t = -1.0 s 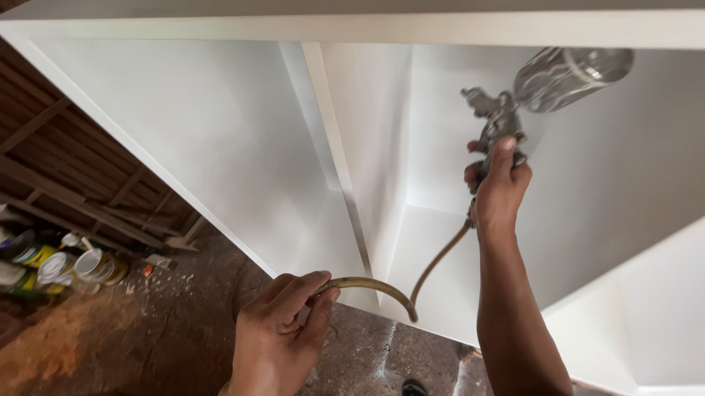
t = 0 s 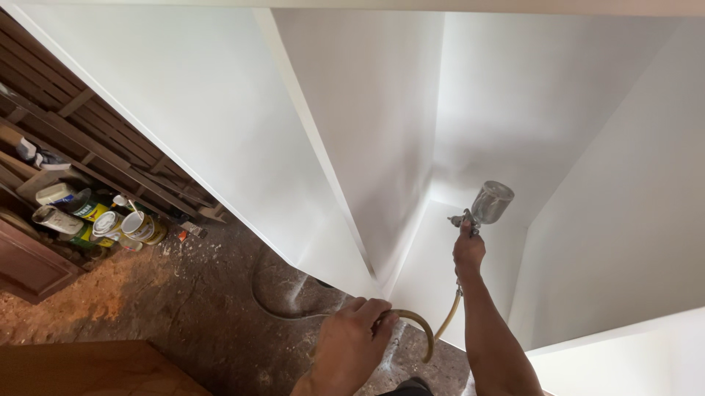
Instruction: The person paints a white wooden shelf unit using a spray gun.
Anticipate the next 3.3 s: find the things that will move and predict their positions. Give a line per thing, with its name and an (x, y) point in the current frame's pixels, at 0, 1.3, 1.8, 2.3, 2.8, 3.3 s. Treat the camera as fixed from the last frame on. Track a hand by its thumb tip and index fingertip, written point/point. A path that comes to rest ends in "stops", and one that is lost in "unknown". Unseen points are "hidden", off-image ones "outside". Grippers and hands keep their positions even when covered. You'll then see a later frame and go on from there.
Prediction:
metal spray gun with paint cup: (475, 219) (383, 341) (403, 283) (413, 216) (431, 183) (409, 259)
yellowish air hose: (410, 316) outside (341, 393) (343, 368) (350, 349) (354, 364)
left hand: (393, 317)/(387, 309) (392, 395)/(402, 384) (328, 359)/(319, 361) (325, 372)/(318, 371) (334, 363)/(334, 358) (338, 364)/(336, 354)
right hand: (466, 220)/(457, 241) outside/(401, 395) (401, 309)/(410, 321) (409, 229)/(417, 242) (424, 193)/(432, 204) (410, 276)/(419, 291)

